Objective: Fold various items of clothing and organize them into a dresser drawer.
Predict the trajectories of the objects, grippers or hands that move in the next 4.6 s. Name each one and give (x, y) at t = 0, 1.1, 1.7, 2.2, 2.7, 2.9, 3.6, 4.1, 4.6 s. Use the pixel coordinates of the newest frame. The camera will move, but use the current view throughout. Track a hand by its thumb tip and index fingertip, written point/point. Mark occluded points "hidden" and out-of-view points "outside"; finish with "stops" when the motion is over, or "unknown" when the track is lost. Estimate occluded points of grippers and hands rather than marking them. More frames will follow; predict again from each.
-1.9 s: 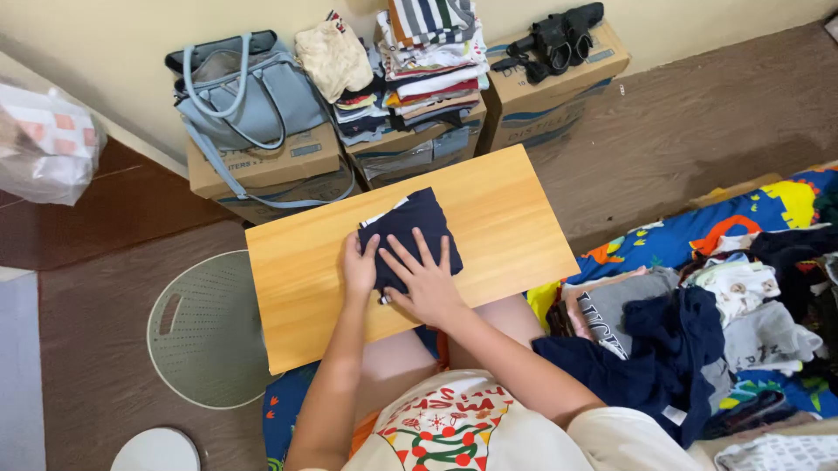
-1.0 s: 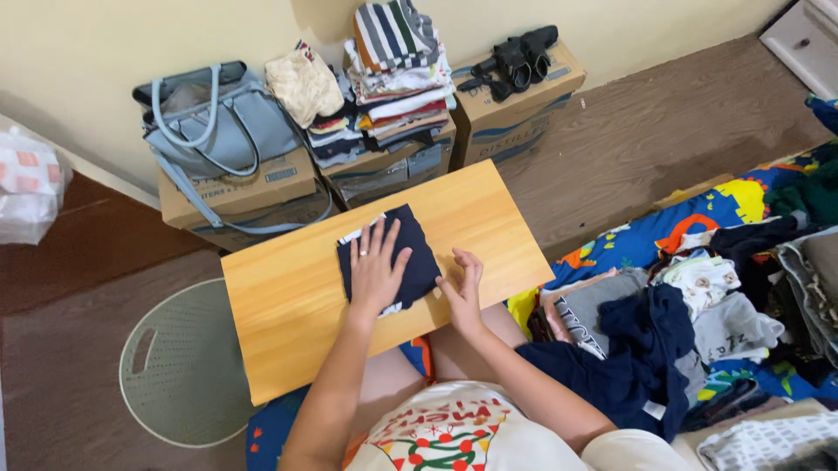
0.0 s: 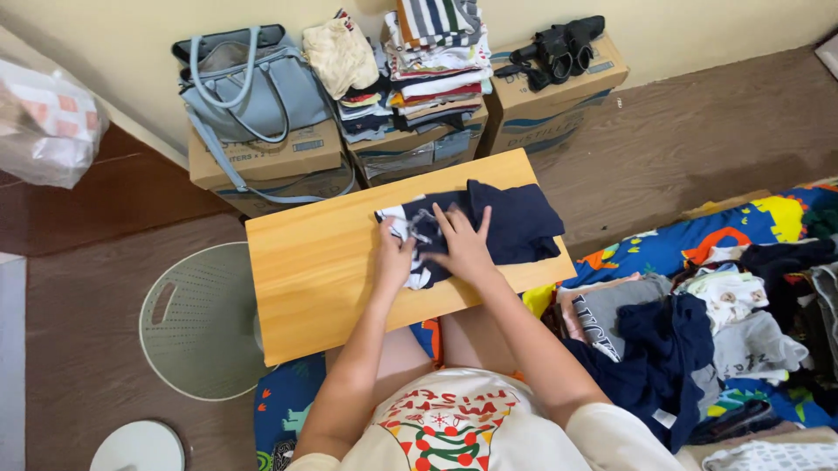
navy baby romper with white collar: (471, 230) (421, 223) (404, 221) (398, 198) (290, 2) (350, 122) (416, 246) (416, 241) (421, 255)
left hand: (412, 239)/(392, 218) (391, 264)/(393, 260) (251, 298)/(259, 296) (296, 178)/(273, 169) outside (250, 193)/(224, 174) (309, 280)/(282, 273) (241, 297)/(213, 287) (339, 203)/(332, 203)
right hand: (424, 258)/(437, 206) (423, 207)/(420, 195) (435, 193)/(452, 152) (405, 120)/(399, 124) unknown

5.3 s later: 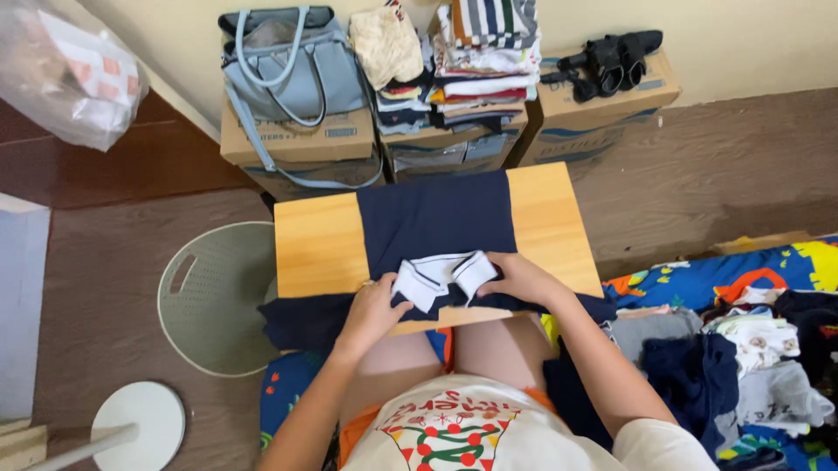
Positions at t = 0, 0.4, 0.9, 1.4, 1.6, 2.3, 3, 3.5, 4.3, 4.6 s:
navy baby romper with white collar: (436, 246) (436, 261) (438, 267) (452, 300) (451, 285) (443, 267) (447, 268) (443, 265) (450, 256) (449, 259)
left hand: (410, 303)/(399, 283) (405, 371)/(416, 365) (353, 187)/(345, 189) (393, 199)/(384, 203) (386, 170)/(387, 174) (384, 310)/(408, 288) (374, 338)/(396, 321) (291, 315)/(255, 326) (463, 324)/(461, 285) (466, 311)/(464, 272)
right hand: (480, 300)/(475, 272) (523, 362)/(505, 360) (512, 164)/(526, 164) (474, 201)/(478, 200) (477, 169)/(474, 176) (537, 297)/(502, 278) (549, 319)/(527, 293) (580, 296)/(577, 313) (593, 292)/(588, 296) (600, 257)/(605, 247)

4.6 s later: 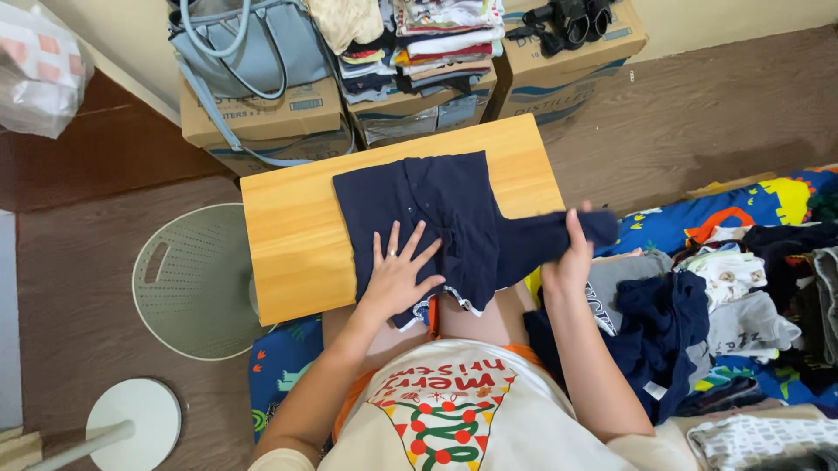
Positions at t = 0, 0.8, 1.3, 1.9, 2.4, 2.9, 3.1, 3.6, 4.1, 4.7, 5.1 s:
navy baby romper with white collar: (422, 230) (419, 230) (418, 238) (418, 219) (411, 231) (409, 231) (388, 225) (398, 208) (527, 192) (510, 221) (392, 248)
left hand: (442, 280)/(437, 242) (353, 303)/(360, 279) (381, 315)/(405, 291) (369, 216)/(359, 211) (417, 228)/(410, 195) (415, 234)/(405, 204) (410, 234)/(398, 202) (428, 258)/(436, 206) (517, 239)/(514, 204) (481, 260)/(480, 207) (312, 268)/(329, 257)
right hand: (570, 213)/(575, 203) (511, 269)/(474, 251) (498, 290)/(470, 276) (479, 200)/(474, 200) (429, 218)/(425, 187) (422, 224)/(416, 198) (432, 215)/(448, 184) (449, 215)/(436, 210) (559, 232)/(522, 201) (545, 237)/(518, 209) (489, 258)/(428, 222)

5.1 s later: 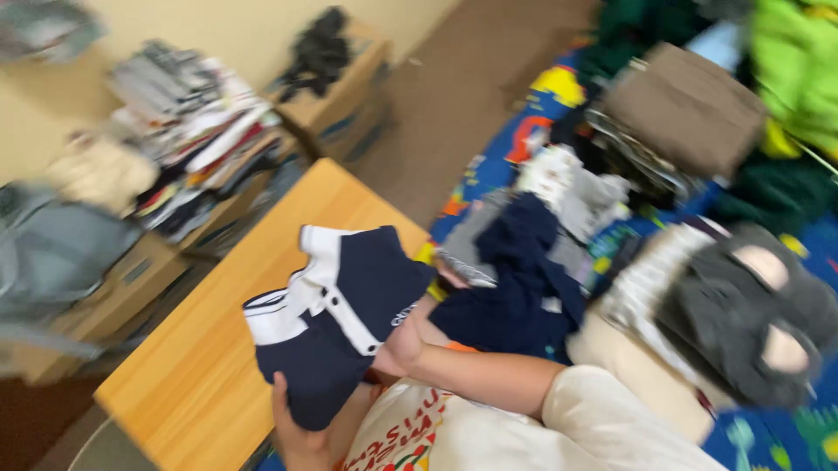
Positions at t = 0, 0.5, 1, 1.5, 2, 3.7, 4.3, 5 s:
navy baby romper with white collar: (334, 321) (325, 356) (347, 351) (329, 325) (198, 121) (175, 136) stops
small light wooden folding table: (268, 334) (268, 334) (268, 334) (268, 334) (268, 334) (283, 317) (259, 313) (144, 326)
left hand: (283, 378)/(296, 357) (279, 405)/(272, 386) (309, 396)/(295, 383) (286, 370)/(270, 357) (153, 166)/(128, 159) unknown
right hand: (402, 283)/(334, 287) (376, 302)/(358, 306) (380, 329)/(381, 306) (367, 291)/(366, 267) (240, 96)/(240, 66) (405, 214)/(430, 233) (410, 189)/(437, 202) (340, 154)/(376, 169)

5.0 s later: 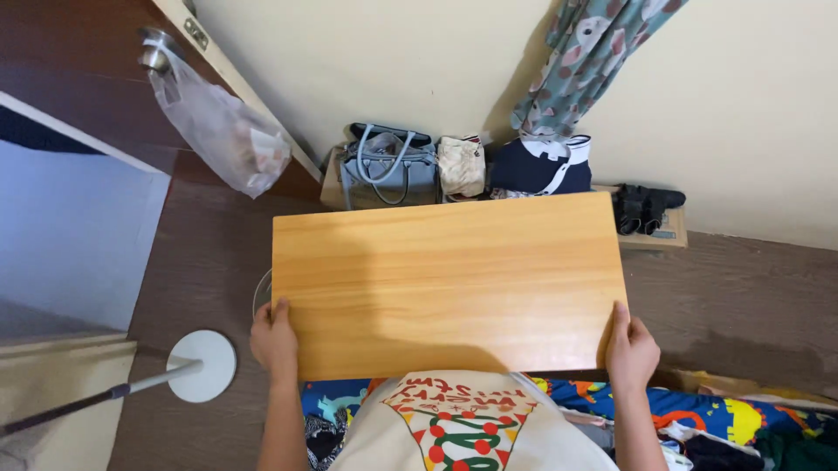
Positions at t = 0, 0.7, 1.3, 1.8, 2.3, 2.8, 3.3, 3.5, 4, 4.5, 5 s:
small light wooden folding table: (448, 288) (468, 306) (535, 299) (644, 284) (693, 270) (797, 248) outside outside outside outside outside
left hand: (281, 300)/(277, 305) (319, 277)/(316, 280) (376, 275)/(370, 276) (462, 273)/(453, 276) (504, 264)/(494, 265) (592, 257)/(577, 259) (752, 226)/(731, 233) (761, 215)/(748, 224) (737, 216)/(725, 225) (727, 208)/(718, 221) (724, 213)/(707, 223)
right hand: (620, 306)/(618, 322) (645, 372)/(642, 390) (712, 347)/(706, 363) (818, 322)/(804, 336) outside outside outside outside outside outside outside

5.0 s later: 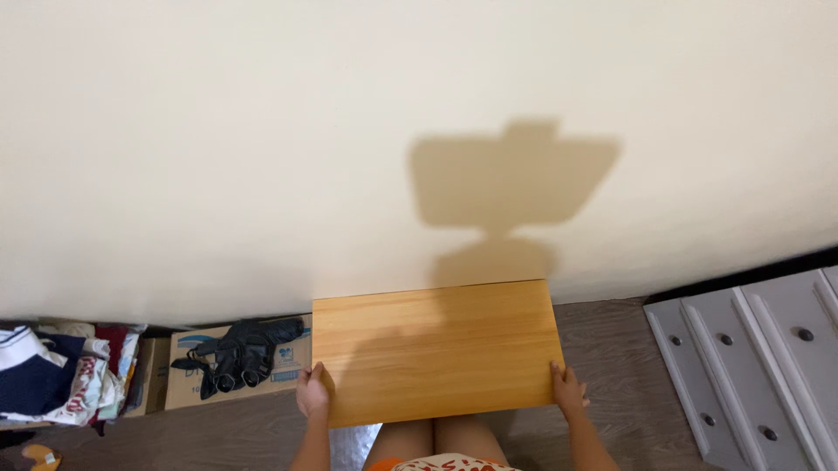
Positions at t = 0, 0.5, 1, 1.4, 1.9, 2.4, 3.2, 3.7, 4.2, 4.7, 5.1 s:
small light wooden folding table: (436, 353) (413, 366) (360, 355) stops
left hand: (318, 359)/(316, 367) (325, 400)/(296, 384) outside outside outside (23, 421)/(31, 386) (37, 341)/(50, 306) (95, 320)/(107, 292) (70, 365)/(88, 306) (84, 340)/(96, 294) (85, 337)/(95, 290)
right hand: (550, 360)/(557, 368) (463, 368)/(487, 343) (311, 447)/(295, 407) outside/(164, 450) (137, 408)/(143, 385) (133, 368)/(165, 367) (144, 370)/(150, 362) (175, 358)/(176, 351) (147, 360)/(157, 339) (180, 356)/(180, 349) (149, 362)/(150, 358)

